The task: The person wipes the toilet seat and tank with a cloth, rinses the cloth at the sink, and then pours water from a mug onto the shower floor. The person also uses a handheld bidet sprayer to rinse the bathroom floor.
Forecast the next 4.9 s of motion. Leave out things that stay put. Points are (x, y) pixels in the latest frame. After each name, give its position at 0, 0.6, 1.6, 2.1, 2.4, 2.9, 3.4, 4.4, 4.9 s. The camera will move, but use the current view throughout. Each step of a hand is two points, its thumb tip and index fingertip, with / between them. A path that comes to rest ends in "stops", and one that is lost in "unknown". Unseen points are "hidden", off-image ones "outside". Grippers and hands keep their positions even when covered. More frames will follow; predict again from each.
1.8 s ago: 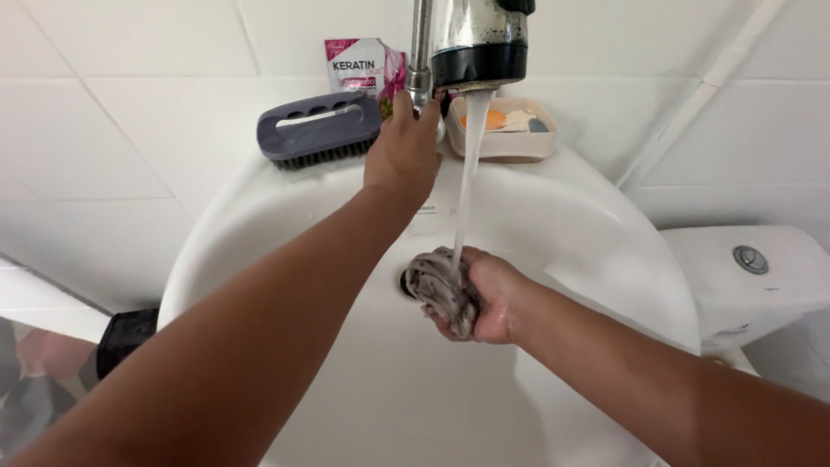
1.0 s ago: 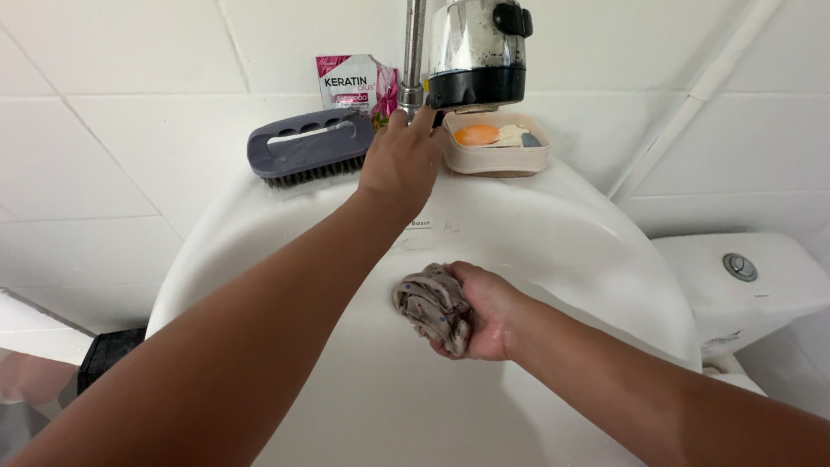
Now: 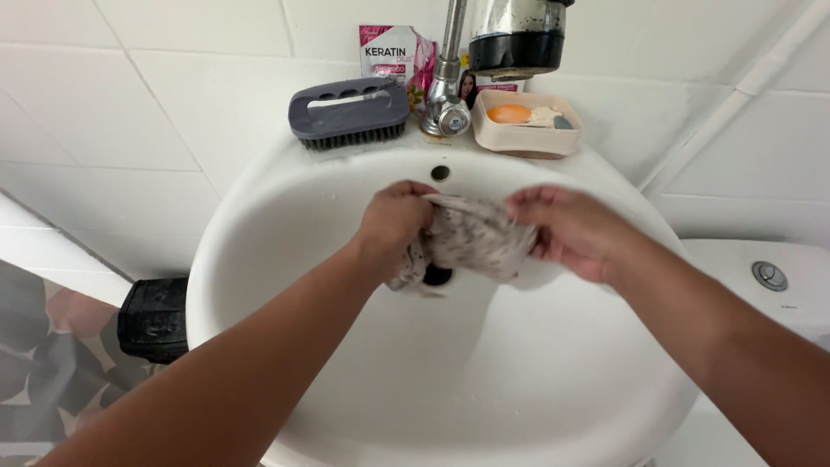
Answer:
gray polka-dot cloth: (464, 240) (486, 239) (475, 251) (454, 248) (461, 241) (457, 250) (454, 255) (470, 238) (465, 237)
left hand: (434, 222)/(443, 198) (489, 170)/(476, 188) (491, 191)/(488, 190) (482, 185)/(473, 198) (472, 187)/(463, 196) (458, 191)/(470, 224) (448, 203)/(459, 226) (465, 197)/(462, 222) (476, 228)/(436, 200)
right hand: (507, 209)/(508, 198) (487, 209)/(463, 245) (463, 251)/(451, 265) (449, 278)/(460, 264) (448, 285)/(460, 279) (437, 289)/(451, 281) (459, 273)/(467, 280) (461, 282)/(472, 222) (480, 232)/(478, 216)

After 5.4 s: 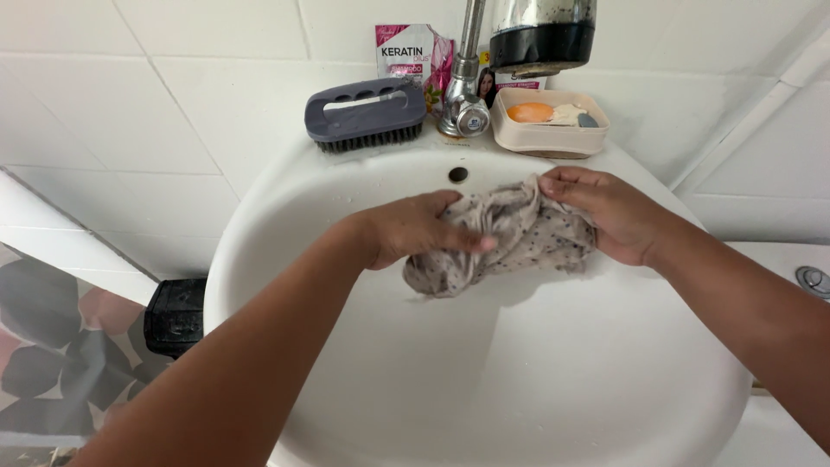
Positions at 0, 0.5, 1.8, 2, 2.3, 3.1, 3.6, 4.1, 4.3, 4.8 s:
gray polka-dot cloth: (503, 233) (502, 236) (531, 189) (548, 153) outside outside outside stops
pink and white Keratin shampoo sachet: (412, 57) (412, 57) (412, 57) (412, 57) (412, 57) (412, 57) (418, 61) (384, 61) (386, 53) (265, 39)
left hand: (522, 252)/(481, 205) (476, 205)/(458, 203) (428, 165)/(435, 172) (430, 96)/(452, 97) outside outside (399, 46)/(403, 59) (384, 65)/(362, 67) (382, 61)/(365, 45) (216, 48)/(207, 45)
right hand: (550, 185)/(540, 191) (537, 207)/(531, 204) (607, 135)/(610, 149) (660, 57)/(668, 85) outside outside (534, 41)/(525, 71) (559, 132)/(543, 152) (558, 151)/(543, 168) (463, 198)/(455, 216)

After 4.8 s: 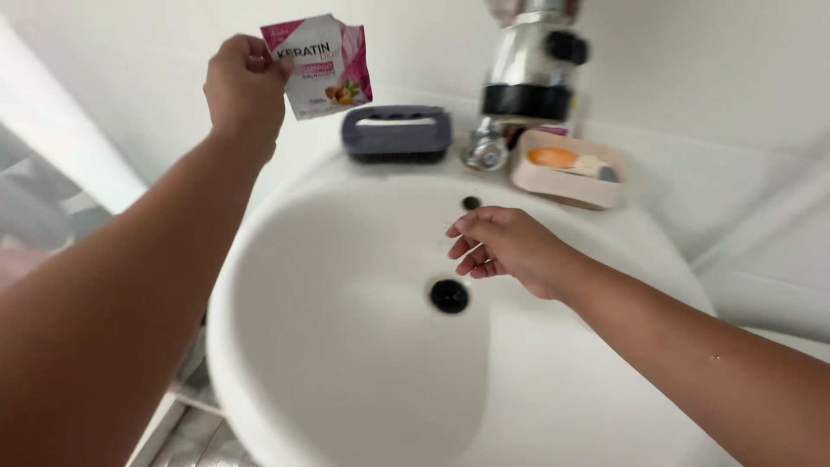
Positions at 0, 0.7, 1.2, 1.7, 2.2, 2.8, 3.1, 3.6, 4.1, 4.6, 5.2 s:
pink and white Keratin shampoo sachet: (320, 66) (45, 311) outside outside outside outside outside outside outside outside outside
left hand: (281, 69)/(274, 66) outside outside outside outside outside outside outside outside outside outside
right hand: (460, 224)/(452, 239) (109, 320)/(120, 300) outside outside outside outside outside outside outside (15, 55)/(24, 61) outside/(10, 58)

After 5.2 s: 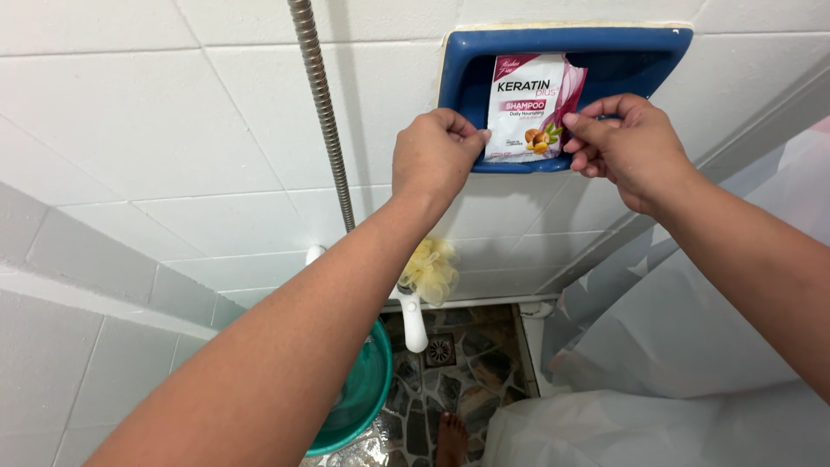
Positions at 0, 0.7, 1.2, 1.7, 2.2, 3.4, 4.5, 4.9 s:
pink and white Keratin shampoo sachet: (530, 106) (520, 138) hidden hidden hidden hidden hidden hidden
left hand: (483, 134)/(477, 143) (455, 240)/(451, 248) (373, 419)/(369, 429) outside outside outside outside (254, 464)/outside
right hand: (566, 116)/(579, 118) (570, 236)/(577, 245) (510, 435)/(519, 440) outside outside outside outside (332, 448)/(333, 453)

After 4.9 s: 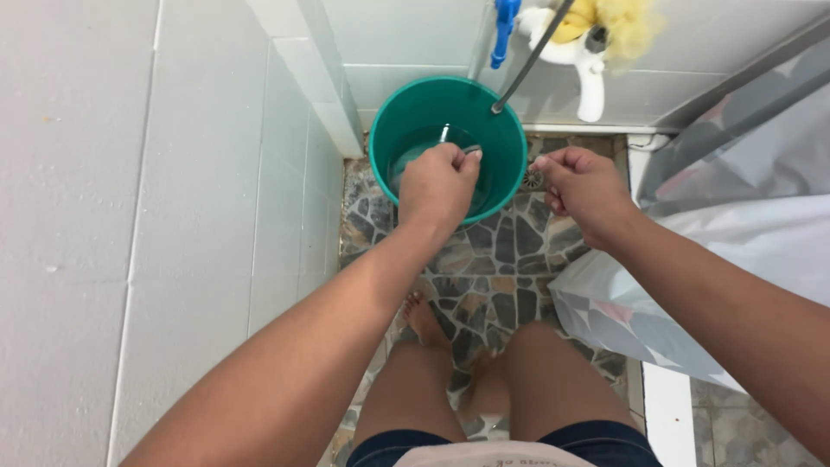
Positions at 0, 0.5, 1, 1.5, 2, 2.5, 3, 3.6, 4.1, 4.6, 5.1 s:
gray plastic water mug with long handle: (414, 181) (414, 181) (414, 181) (424, 192) (423, 195) (434, 182) (416, 159) (510, 216) (649, 391) (586, 397) outside
left hand: (475, 159)/(468, 178) (439, 135)/(437, 149) (420, 142)/(417, 154) (413, 144)/(412, 157) (412, 144)/(411, 159) (419, 145)/(416, 160) (353, 154)/(356, 171) (363, 164)/(368, 196) (441, 231)/(437, 238) (430, 305)/(424, 301) outside
right hand: (541, 163)/(538, 170) (482, 148)/(483, 150) (465, 175)/(448, 140) (444, 172)/(456, 183) (441, 175)/(449, 177) (449, 184)/(460, 185) (438, 136)/(445, 149) (486, 164)/(507, 166) (562, 244)/(565, 241) (535, 251)/(543, 260) (632, 442)/(640, 449)

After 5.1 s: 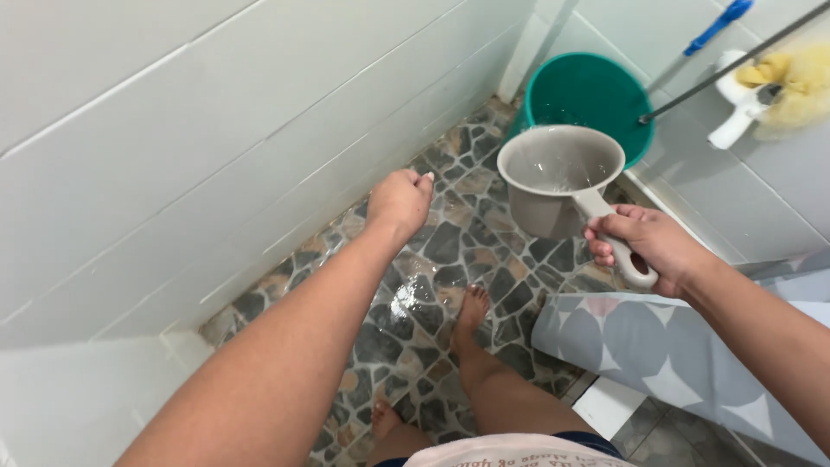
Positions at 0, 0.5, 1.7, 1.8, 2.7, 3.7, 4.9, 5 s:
gray plastic water mug with long handle: (559, 176) (306, 284) (323, 336) (324, 327) (298, 310) (539, 196) (560, 139) (559, 177)
left hand: (429, 176)/(423, 203) (220, 337)/(237, 345) (224, 437)/(242, 434) (222, 438)/(242, 438) (195, 417)/(213, 438) (353, 186)/(353, 206) (485, 79)/(472, 95) (497, 88)/(481, 103)
right hand: (592, 224)/(593, 232) (356, 315)/(358, 317) (371, 357)/(368, 335) (395, 344)/(380, 326) (354, 343)/(343, 319) (572, 248)/(552, 234) (566, 191)/(560, 188) (559, 233)/(552, 230)

